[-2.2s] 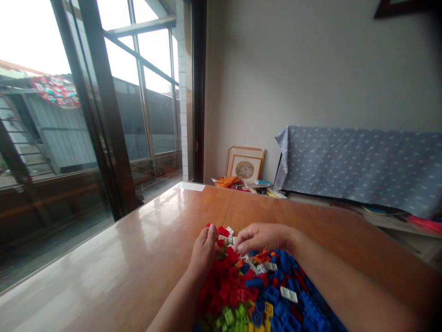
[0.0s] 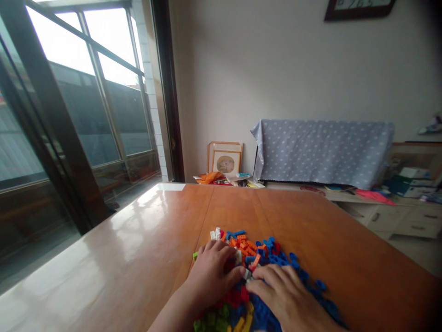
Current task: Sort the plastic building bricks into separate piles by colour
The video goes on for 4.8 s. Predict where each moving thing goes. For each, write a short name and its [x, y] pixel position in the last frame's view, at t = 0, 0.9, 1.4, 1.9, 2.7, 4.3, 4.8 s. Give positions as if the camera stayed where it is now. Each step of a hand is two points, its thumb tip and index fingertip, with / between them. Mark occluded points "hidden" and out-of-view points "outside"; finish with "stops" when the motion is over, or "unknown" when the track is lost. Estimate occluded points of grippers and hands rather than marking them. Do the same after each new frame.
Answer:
pile of multicoloured plastic bricks: [256, 281] [247, 275] [248, 294] [260, 285] [254, 274] [270, 260] [273, 281]
left hand: [246, 271]/[239, 259] [263, 314]/[264, 294] [250, 263]/[251, 273] [236, 269]/[234, 265] [243, 282]/[248, 274] [214, 240]/[215, 248] [221, 245]/[217, 260]
right hand: [257, 325]/[247, 295] [243, 246]/[235, 245] [249, 256]/[239, 242] outside/[239, 324] [245, 258]/[236, 241] unknown

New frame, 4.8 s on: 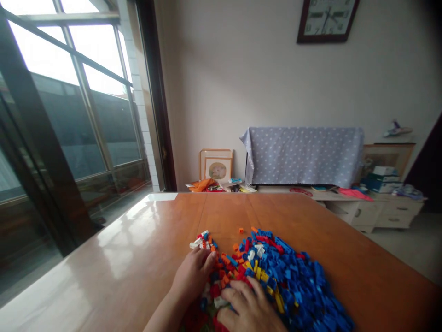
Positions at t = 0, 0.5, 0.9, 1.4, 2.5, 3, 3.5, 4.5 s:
pile of multicoloured plastic bricks: [266, 281] [264, 280] [257, 284] [259, 284] [248, 282] [249, 272] [247, 277] [251, 278]
left hand: [216, 251]/[212, 267] [238, 268]/[234, 270] [232, 263]/[229, 262] [254, 306]/[243, 255] [221, 257]/[223, 255] [246, 293]/[237, 258] [218, 259]/[218, 260] outside/[254, 275]
right hand: [223, 324]/[217, 318] [241, 272]/[231, 254] [266, 256]/[259, 244] [281, 260]/[280, 246] [263, 282]/[256, 268] [246, 293]/[237, 273] [263, 274]/[255, 263] outside/[268, 283]

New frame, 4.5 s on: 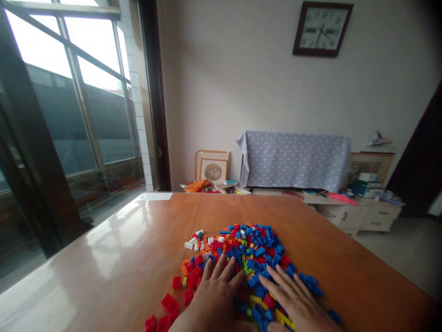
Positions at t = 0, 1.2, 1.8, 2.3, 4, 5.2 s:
pile of multicoloured plastic bricks: [245, 277] [251, 309] [240, 297] [242, 288] [253, 287] [264, 300]
left hand: [251, 331]/[247, 274] [215, 250]/[217, 250] [166, 231]/[176, 232] [175, 237]/[183, 246] unknown
right hand: [273, 328]/[261, 281] outside outside/[217, 313] [217, 329]/[204, 307] [267, 263]/[270, 247] [285, 249]/[280, 255]

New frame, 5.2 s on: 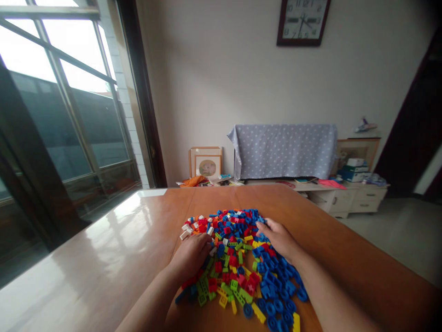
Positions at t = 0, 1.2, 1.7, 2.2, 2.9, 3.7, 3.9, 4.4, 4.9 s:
pile of multicoloured plastic bricks: [240, 265] [236, 265] [223, 262] [224, 266] [227, 268] [211, 262] [212, 265] [225, 259] [220, 251]
left hand: [210, 246]/[213, 247] [207, 246]/[206, 240] [208, 249]/[202, 229] [208, 245]/[202, 228] [210, 257]/[213, 250] [190, 232]/[191, 228] [192, 233]/[189, 228] [186, 231]/[180, 227] [187, 231]/[183, 224]
right hand: [259, 223]/[257, 229] [268, 222]/[267, 220] unknown

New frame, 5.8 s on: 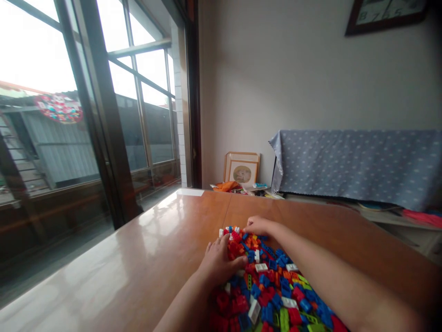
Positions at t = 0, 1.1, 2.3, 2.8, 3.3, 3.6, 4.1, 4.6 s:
pile of multicoloured plastic bricks: [268, 288] [248, 313] [248, 313] [248, 313] [265, 330] outside outside outside
left hand: [246, 259]/[234, 235] [206, 226]/[209, 226] [201, 224]/[205, 226] [211, 228]/[215, 233] [243, 243]/[242, 252] [260, 267]/[254, 257] outside/[275, 270] [290, 326]/[275, 273]
right hand: [246, 233]/[249, 231] [214, 239]/[216, 229] [223, 236]/[221, 229] [243, 261]/[243, 259] [309, 283]/[305, 283] [352, 276]/[350, 280] [322, 273]/[322, 261] [296, 316]/[288, 270]

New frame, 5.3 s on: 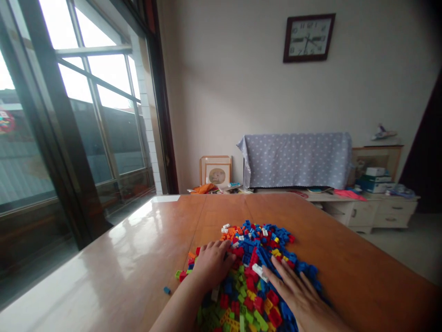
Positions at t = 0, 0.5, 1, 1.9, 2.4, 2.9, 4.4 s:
pile of multicoloured plastic bricks: [249, 279] [249, 281] [245, 282] [248, 277] [249, 281] [248, 283] [243, 260]
left hand: [236, 255]/[234, 244] [242, 267]/[233, 244] [231, 261]/[226, 252] [225, 240]/[226, 236] [196, 224]/[198, 232] [195, 227]/[203, 235] [210, 227]/[211, 242]
right hand: outside/[265, 269] [249, 280]/[242, 249] [262, 253]/[254, 247] [271, 230]/[264, 220] [292, 219]/[291, 215] [275, 230]/[273, 226] [257, 222]/[259, 222]

